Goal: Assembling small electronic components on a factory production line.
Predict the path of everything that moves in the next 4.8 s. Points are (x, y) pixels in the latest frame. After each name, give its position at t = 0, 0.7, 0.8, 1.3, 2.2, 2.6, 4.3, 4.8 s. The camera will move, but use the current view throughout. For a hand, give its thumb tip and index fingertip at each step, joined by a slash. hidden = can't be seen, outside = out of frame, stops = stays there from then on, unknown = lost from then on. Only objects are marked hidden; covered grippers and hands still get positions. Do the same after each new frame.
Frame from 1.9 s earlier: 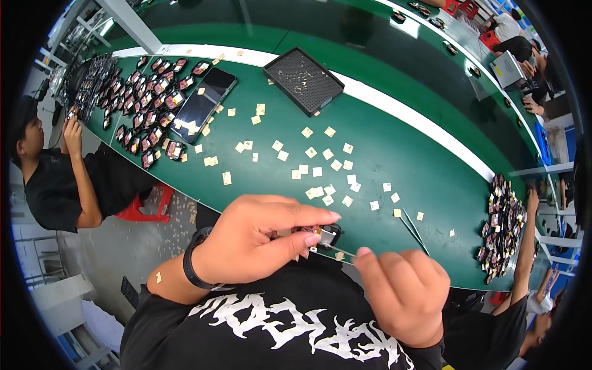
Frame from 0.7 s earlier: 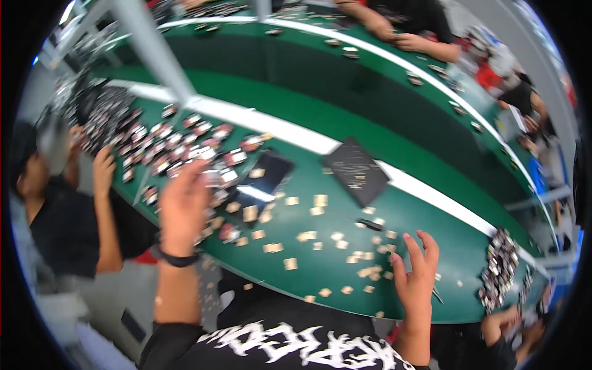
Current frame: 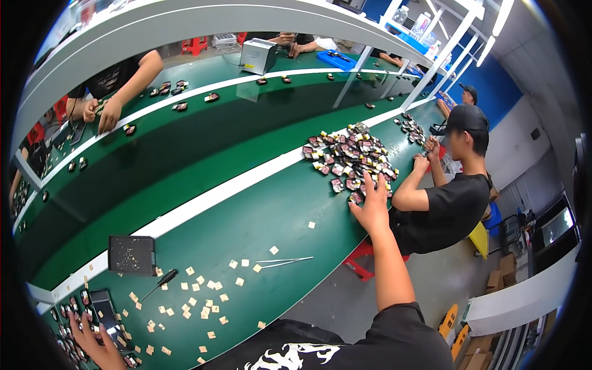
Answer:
metal tweezers: (284, 262) (284, 262) (284, 262) (284, 262) (214, 311) (160, 333) (155, 324) (154, 324)
handful of smartwatch modules: (361, 190) (367, 175) (367, 175) (371, 174) (323, 217) (212, 299) (212, 312) (212, 312)
left hand: (96, 326)/(82, 311) (194, 316)/(189, 305) (200, 315)/(195, 305) (265, 302)/(268, 283) (213, 333)/(210, 328) (169, 350)/(162, 344) (168, 334)/(157, 326) (167, 335)/(157, 327)
right hand: (355, 208)/(369, 175) (369, 183)/(360, 169) (369, 183)/(359, 170) (372, 187)/(366, 175) (317, 224)/(313, 218) (225, 304)/(210, 305) unknown

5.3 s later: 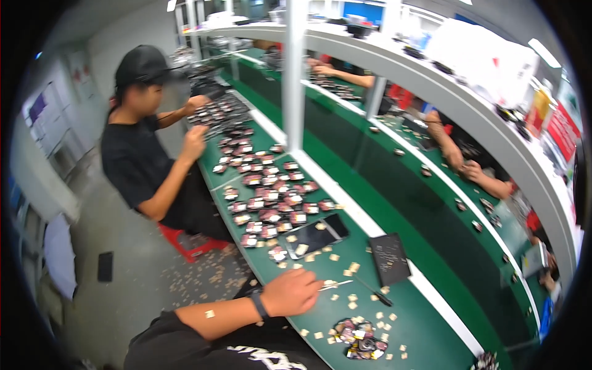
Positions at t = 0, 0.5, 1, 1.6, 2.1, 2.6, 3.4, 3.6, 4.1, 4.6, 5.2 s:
metal tweezers: (333, 285) (321, 283) (317, 280) (318, 281) (328, 284) (326, 285) (330, 288) (328, 289) (337, 323) (314, 355) outside
handful of smartwatch modules: hidden outside outside outside (465, 356) (391, 318) (386, 315) (387, 314) (392, 320) stops
left hand: (314, 295)/(322, 285) (303, 292)/(312, 282) (297, 287)/(307, 276) (298, 286)/(308, 276) (310, 291)/(320, 282) (307, 293)/(317, 283) (309, 294)/(316, 288) (308, 294)/(309, 290) (318, 317)/(323, 312) (303, 350)/(304, 348) (315, 327)/(318, 316)

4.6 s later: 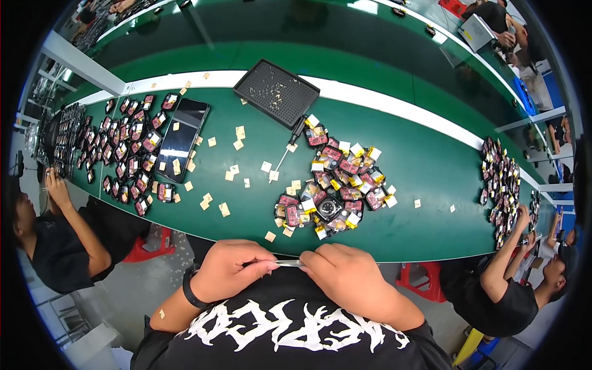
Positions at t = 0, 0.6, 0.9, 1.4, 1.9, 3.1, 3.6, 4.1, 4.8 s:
metal tweezers: (288, 264) (341, 267) (334, 252) (338, 261) (342, 243) hidden hidden (356, 232) hidden
black smartwatch module: (290, 214) (290, 214) (290, 213) (289, 212) (309, 228) (310, 238) (314, 237) (314, 247) (295, 237)
square adhesive backing paper: hidden hidden hidden hidden hidden (338, 228) (349, 231) (351, 212) (388, 216)
left hand: (272, 268)/(271, 264) (257, 235)/(246, 223) (298, 224)/(295, 201) (290, 212)/(284, 190) (302, 241)/(306, 216) (311, 245)/(315, 239) (314, 247)/(319, 234) (309, 260)/(315, 246) (289, 244)/(304, 225)
right hand: (316, 272)/(308, 260) (341, 276)/(343, 271) (333, 260)/(328, 261) (331, 255)/(327, 256) (326, 244)/(332, 244) (323, 247)/(332, 238) (325, 247)/(331, 240) (322, 248)/(331, 236) (369, 237)/(377, 227)

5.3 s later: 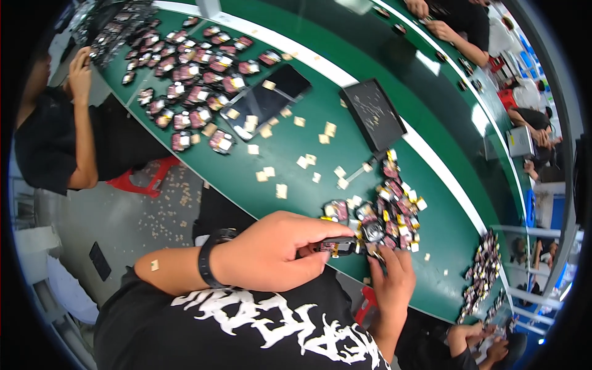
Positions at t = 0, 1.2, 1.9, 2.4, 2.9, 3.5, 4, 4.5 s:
black smartwatch module: (379, 252) (339, 233) (337, 225) (344, 232) (341, 231) (334, 233) (343, 239) (342, 249)
square adhesive backing paper: hidden hidden hidden hidden (392, 252) (367, 259) (378, 256) (396, 253)
left hand: (322, 253)/(351, 233) (337, 231)/(351, 227) (332, 230)/(345, 214) (336, 233)/(353, 222) (332, 233)/(351, 218) (324, 238)/(341, 224) (325, 247)/(352, 228) (332, 257)/(358, 236)
right hand: (372, 262)/(383, 250) (354, 267)/(366, 256) (349, 260)/(350, 256) (349, 252)/(358, 254) (359, 254)/(378, 238) (345, 246)/(350, 241) (343, 249)/(351, 249) (348, 255)/(363, 248)

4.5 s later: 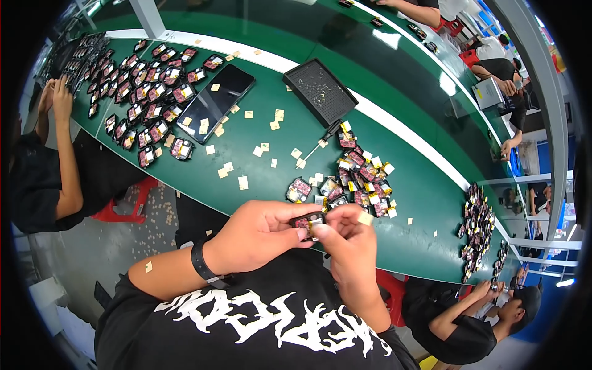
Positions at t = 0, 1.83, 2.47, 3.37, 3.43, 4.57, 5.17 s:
black smartwatch module: (308, 225) (136, 92) hidden hidden hidden hidden hidden
black smartwatch module: hidden (379, 186) (371, 172) (344, 204) (344, 205) (349, 209) (349, 210)
square adhesive backing paper: (365, 218) hidden hidden (378, 227) (373, 235) hidden hidden
left hand: (299, 234)/(321, 209) (142, 99)/(140, 82) (176, 94)/(171, 74) (338, 212)/(357, 192) (337, 212)/(355, 192) (338, 215)/(356, 190) (338, 218)/(357, 197)
right hand: (315, 229)/(330, 219) (369, 193)/(386, 175) (360, 178)/(373, 156) (361, 225)/(369, 216) (357, 233)/(365, 228) (352, 225)/(358, 223) (350, 224)/(360, 225)

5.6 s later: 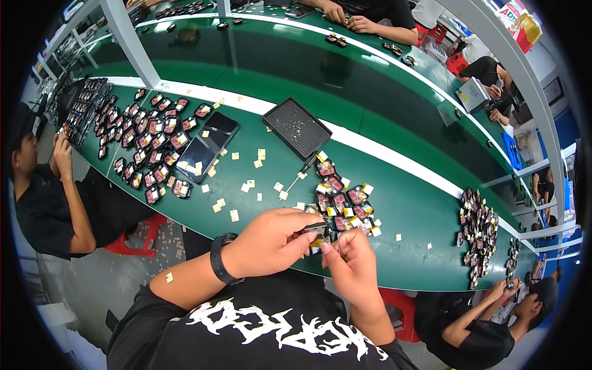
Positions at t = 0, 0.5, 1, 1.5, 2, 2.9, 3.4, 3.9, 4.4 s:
metal tweezers: (339, 240) (352, 243) (346, 247) (342, 244) (339, 246) hidden hidden hidden hidden
black smartwatch module: (315, 230) (310, 231) (308, 231) (308, 232) (303, 246) (270, 236) (190, 156) hidden hidden
black smartwatch module: (326, 168) (326, 168) (326, 168) (326, 168) (326, 168) (325, 165) (355, 150) (363, 221) (304, 217)
left hand: (308, 237)/(323, 224) (304, 235)/(317, 226) (305, 238)/(315, 224) (302, 243)/(318, 227) (294, 256)/(317, 240) (252, 249)/(278, 217) (188, 158)/(190, 148) (145, 118)/(144, 116) (302, 235)/(308, 203)
right hand: (322, 247)/(336, 247) (323, 251)/(338, 241) (319, 246)/(324, 240) (316, 241)/(314, 238) (307, 249)/(318, 239) (325, 167)/(341, 147) (345, 157)/(358, 136) (350, 229)/(370, 194) (297, 229)/(323, 198)

